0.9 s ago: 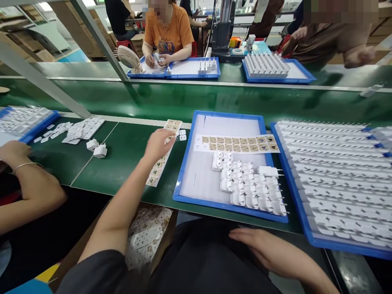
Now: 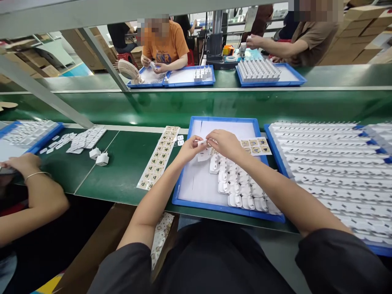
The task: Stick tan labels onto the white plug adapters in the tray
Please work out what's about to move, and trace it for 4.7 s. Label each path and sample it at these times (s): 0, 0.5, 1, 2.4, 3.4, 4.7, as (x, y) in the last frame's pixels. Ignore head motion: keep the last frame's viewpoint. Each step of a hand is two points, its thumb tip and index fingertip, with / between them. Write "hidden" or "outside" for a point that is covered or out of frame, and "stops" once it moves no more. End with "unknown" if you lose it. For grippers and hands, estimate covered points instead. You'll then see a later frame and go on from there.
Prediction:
tan label sheet: (240, 147) (235, 147) (228, 148) stops
white plug adapter: (214, 167) (214, 167) (215, 167) (214, 188) (212, 188) (210, 185)
tan label: hidden (208, 144) (231, 165) (220, 188) (216, 188) (213, 189)
left hand: (208, 144)/(203, 143) (203, 138)/(199, 143) (212, 163)/(211, 149) (220, 194)/(218, 180) (216, 193)/(216, 180) (214, 189)/(211, 184)
right hand: (209, 141)/(206, 140) (213, 141)/(211, 143) (238, 164)/(239, 166) (226, 182)/(227, 177) (221, 184)/(223, 176) (216, 183)/(212, 181)

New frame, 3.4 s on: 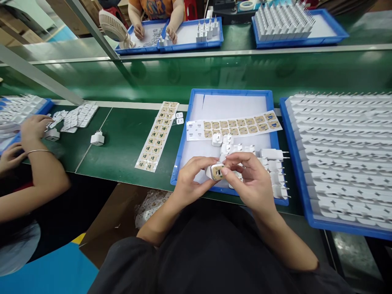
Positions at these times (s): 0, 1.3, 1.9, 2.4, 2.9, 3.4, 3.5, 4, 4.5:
white plug adapter: (213, 171) (210, 170) (205, 171) (207, 173) (166, 159) (102, 138) (99, 138) (97, 136) (97, 136)
tan label: (217, 172) (214, 173) (209, 172) (211, 175) (182, 207) hidden hidden hidden hidden
left hand: (217, 176)/(218, 163) (215, 172)/(212, 169) (214, 174)/(204, 166) (215, 176)/(207, 168) (182, 162)/(172, 150) (118, 139)/(108, 138) (114, 136)/(102, 139) (123, 129)/(111, 127) (202, 123)/(201, 122)
right hand: (224, 168)/(227, 159) (217, 167)/(212, 164) (215, 170)/(210, 160) (215, 164)/(210, 166) (185, 202)/(181, 205) (162, 208)/(152, 202) (167, 207)/(158, 203) unknown

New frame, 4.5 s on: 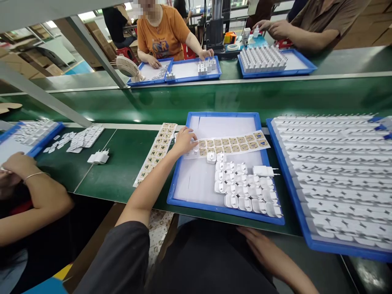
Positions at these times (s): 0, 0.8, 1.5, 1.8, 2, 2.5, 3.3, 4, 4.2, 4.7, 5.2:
white plug adapter: (211, 158) (211, 158) (211, 157) (206, 159) (197, 173) (202, 193) (202, 193) (201, 192) (201, 192) (199, 190) (202, 189)
tan label: hidden hidden (239, 158) (241, 199) (225, 205) (212, 195) (210, 195) (207, 193) (206, 193) (203, 190) (207, 188)
left hand: (197, 142)/(196, 141) (207, 142)/(203, 133) (211, 162)/(219, 148) (206, 166)/(207, 154) (199, 182)/(192, 167) (207, 204)/(203, 185) (205, 202)/(203, 185) (204, 200)/(202, 184) (203, 200)/(201, 184) (203, 198)/(199, 183) (204, 197)/(199, 185)
right hand: (246, 241)/(234, 233) (208, 139)/(205, 141) (245, 157)/(243, 156) (251, 198)/(247, 198) (233, 203)/(232, 206) (216, 188)/(219, 188) (215, 188)/(218, 188) (210, 187)/(215, 188) (209, 186)/(213, 187) (207, 184)/(210, 182) (200, 192)/(203, 184)

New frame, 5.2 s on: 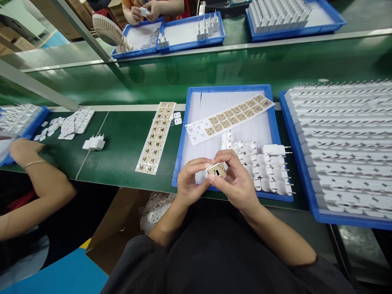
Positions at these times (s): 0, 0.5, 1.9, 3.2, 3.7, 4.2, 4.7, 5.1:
white plug adapter: (211, 171) (212, 176) (205, 172) (190, 179) (146, 162) (102, 141) stops
tan label: (217, 171) (216, 177) (209, 175) (194, 187) (180, 217) hidden hidden hidden
left hand: (213, 179)/(208, 167) (216, 179)/(207, 174) (213, 179)/(201, 170) (198, 182)/(187, 188) (160, 159)/(148, 151) (112, 143)/(105, 140) (156, 126)/(154, 123) (201, 131)/(202, 126)
right hand: (210, 175)/(213, 166) (216, 171)/(210, 172) (213, 168)/(210, 169) (197, 178)/(194, 179) (177, 211)/(175, 213) (166, 208)/(164, 203) (195, 192)/(195, 187) (231, 208)/(222, 203)

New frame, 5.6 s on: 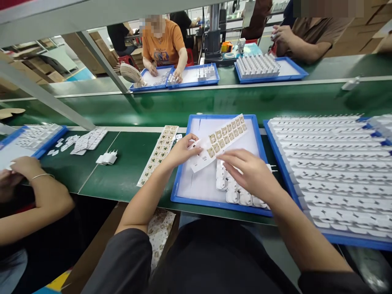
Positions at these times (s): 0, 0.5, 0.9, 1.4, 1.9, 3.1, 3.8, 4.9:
tan label sheet: (219, 141) (216, 147) stops
white plug adapter: (220, 185) (220, 185) (220, 185) (220, 185) (208, 183) (213, 181) (210, 186) (207, 187)
white plug adapter: (220, 176) (220, 176) (220, 176) (221, 175) (212, 173) (208, 171) stops
tan label: hidden hidden (224, 155) (246, 180) (235, 195) (213, 195) (215, 194) (209, 189)
left hand: (205, 151)/(197, 145) (207, 155)/(199, 147) (192, 156)/(192, 147) (220, 190)/(222, 187) (205, 188)/(207, 173) (215, 192)/(208, 172) (212, 195)/(215, 175) (214, 190)/(210, 179)
right hand: (226, 163)/(215, 159) (213, 152)/(209, 155) (232, 154)/(229, 157) (254, 178)/(253, 176) (242, 191)/(239, 192) (217, 186)/(216, 187) (216, 184)/(217, 186) (214, 184)/(212, 183)

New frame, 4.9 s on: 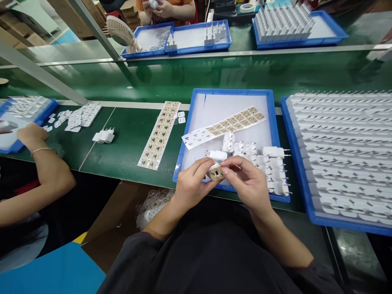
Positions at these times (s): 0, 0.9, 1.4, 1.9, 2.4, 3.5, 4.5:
white plug adapter: (213, 170) (212, 169) (213, 169) (212, 168) (209, 169) (205, 171) (113, 135)
left hand: (221, 174)/(217, 162) (219, 172)/(216, 163) (218, 171)/(216, 163) (216, 170)/(213, 161) (217, 169)/(210, 164) (216, 173)/(208, 166) (119, 131)/(108, 140)
right hand: (223, 168)/(220, 167) (220, 167)/(219, 168) (219, 163)/(218, 165) (207, 173)/(212, 162) (213, 167)/(212, 166) (214, 166)/(211, 167) (173, 207)/(166, 206)

